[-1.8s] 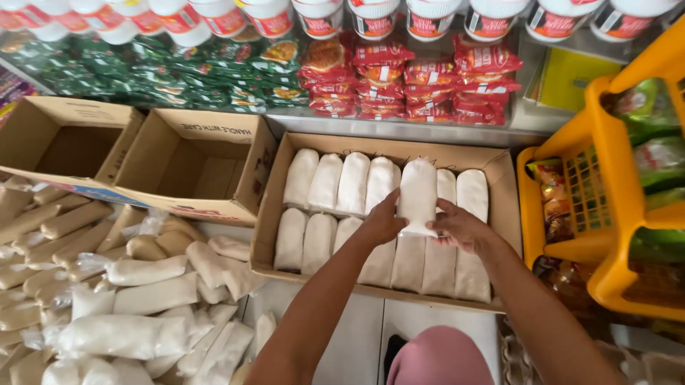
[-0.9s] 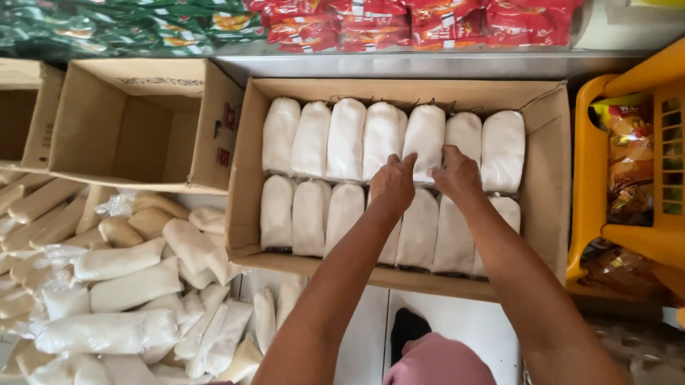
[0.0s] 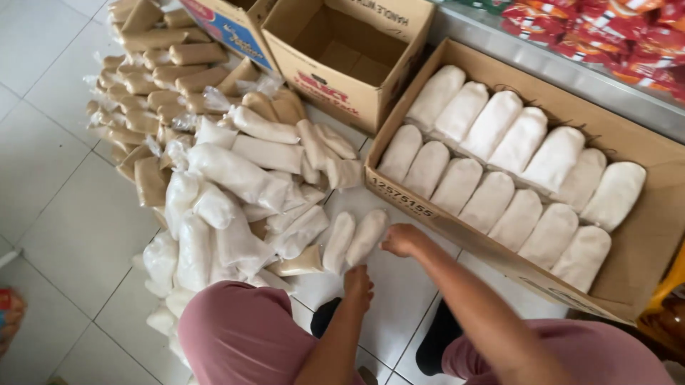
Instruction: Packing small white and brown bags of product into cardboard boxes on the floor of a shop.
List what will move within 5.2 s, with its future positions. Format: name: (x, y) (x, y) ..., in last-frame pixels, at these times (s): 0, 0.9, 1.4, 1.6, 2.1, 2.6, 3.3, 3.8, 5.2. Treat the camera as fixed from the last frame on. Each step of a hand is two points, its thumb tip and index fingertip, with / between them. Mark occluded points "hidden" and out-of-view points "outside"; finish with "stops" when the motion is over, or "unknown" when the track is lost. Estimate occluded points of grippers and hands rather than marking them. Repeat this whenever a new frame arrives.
small white bag: (367, 235) (381, 254) (410, 283) (423, 291) (438, 318) (456, 305) (479, 283) (676, 191) (596, 179)
left hand: (364, 265)/(366, 269) (364, 262)/(367, 281) (410, 274)/(413, 275) (427, 295)/(427, 283) (449, 338)/(445, 310) (444, 346)/(441, 321) (480, 312)/(475, 308) (666, 240)/(650, 197) (562, 179)/(567, 170)
right hand: (380, 249)/(390, 242) (378, 272)/(386, 263) (413, 318)/(409, 292) (422, 320)/(426, 298) (459, 302)/(453, 286) (491, 288)/(476, 278) (495, 308)/(481, 290) outside (597, 199)/(623, 189)

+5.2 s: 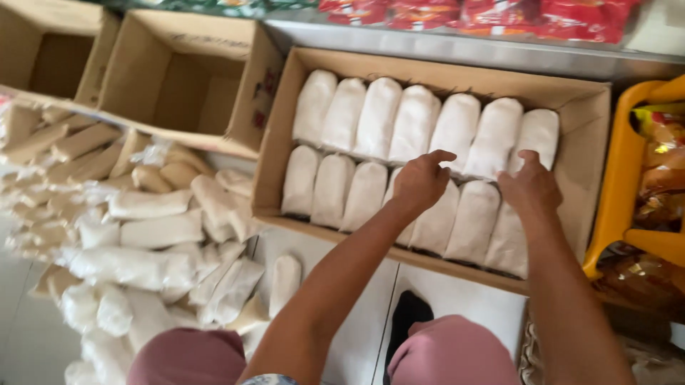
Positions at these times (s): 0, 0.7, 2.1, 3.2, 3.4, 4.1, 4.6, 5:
small white bag: (285, 282) (285, 282) (327, 312) (390, 319) (401, 308) (550, 169) (550, 160) (553, 163)
left hand: (444, 171)/(449, 158) (266, 315)/(258, 304) (304, 344)/(310, 327) outside outside (537, 234)/(529, 197) (536, 194)/(529, 158) (543, 211)/(536, 173)
right hand: (498, 174)/(524, 155) (307, 315)/(305, 288) (316, 341)/(321, 326) outside/(394, 362) outside/(409, 354) (560, 242)/(577, 198) (554, 194)/(568, 171) (543, 198)/(557, 185)

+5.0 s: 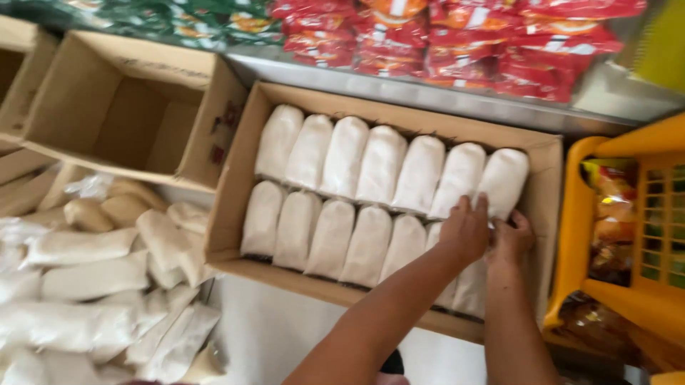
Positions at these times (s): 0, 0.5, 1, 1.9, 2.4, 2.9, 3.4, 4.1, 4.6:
left hand: (488, 232)/(481, 194) (393, 292)/(407, 275) outside outside outside outside outside outside outside
right hand: (490, 218)/(503, 205) (453, 226)/(462, 216) (103, 383)/(114, 363) outside outside outside outside outside outside

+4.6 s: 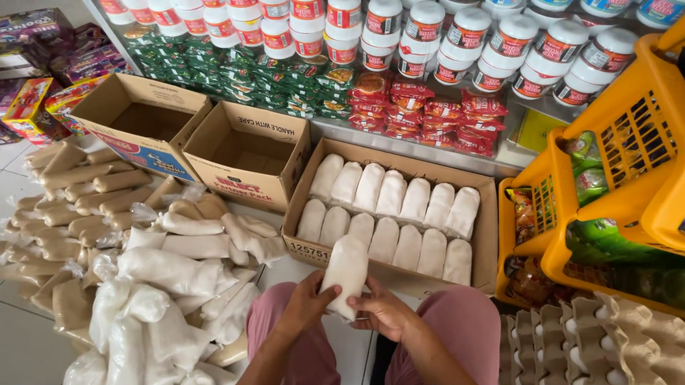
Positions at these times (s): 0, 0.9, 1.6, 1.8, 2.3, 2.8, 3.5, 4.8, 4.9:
small white bag: (346, 277) (326, 203) (322, 211) (325, 203) (331, 208) stops
small white bag: outside outside outside outside outside outside outside (215, 340) (240, 325)
left hand: (339, 287)/(337, 277) (318, 208)/(312, 201) (316, 219)/(314, 220) (315, 209)/(314, 206) (248, 355)/(249, 350) outside outside (225, 359)/(216, 343) (245, 347)/(236, 325)
right hand: (349, 297)/(352, 273) (326, 209)/(334, 202) (325, 226)/(333, 219) (325, 223)/(338, 213) (282, 237)/(283, 232) outside outside (234, 351)/(228, 340) (244, 327)/(238, 311)

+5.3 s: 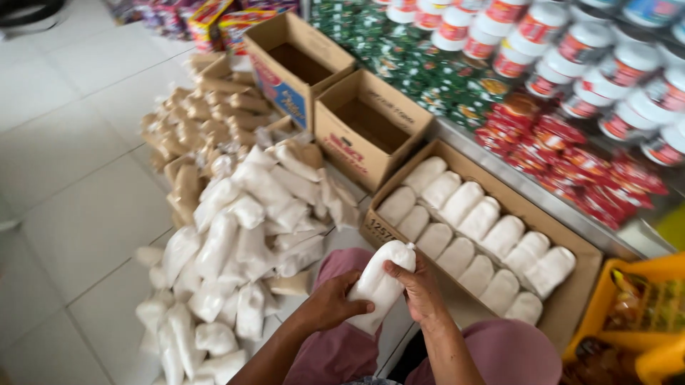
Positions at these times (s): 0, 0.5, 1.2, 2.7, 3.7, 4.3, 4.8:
small white bag: (380, 284) (438, 307) (503, 193) (425, 216) stops
left hand: (372, 307)/(371, 282) (460, 290)/(457, 274) (481, 208)/(488, 181) (409, 210)/(408, 201) (254, 369)/(243, 371) outside outside
right hand: (388, 265)/(389, 257) (433, 294)/(440, 275) (495, 207)/(500, 199) (418, 215)/(433, 213) (233, 331)/(236, 328) (267, 355)/(269, 350) (252, 362)/(256, 358)

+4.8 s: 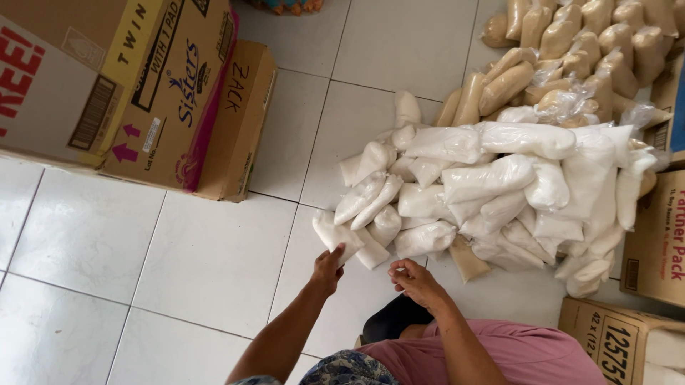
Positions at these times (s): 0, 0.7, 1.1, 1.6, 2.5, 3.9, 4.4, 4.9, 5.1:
small white bag: (336, 235) (468, 274) (573, 359) outside outside outside outside hidden hidden
small white bag: (370, 250) (370, 250) (370, 250) (370, 250) (370, 250) (370, 250) (370, 250) (374, 234) (371, 234)
left hand: (341, 244)/(342, 251) (450, 300)/(441, 272) (600, 362)/(598, 315) outside outside outside (423, 232)/(426, 222) (369, 256)/(358, 251) (368, 254)/(358, 247)
right hand: (390, 273)/(392, 269) (452, 294)/(457, 275) (526, 358)/(537, 338) outside outside outside (574, 282)/(578, 273) (388, 246)/(398, 234) (383, 254)/(395, 232)

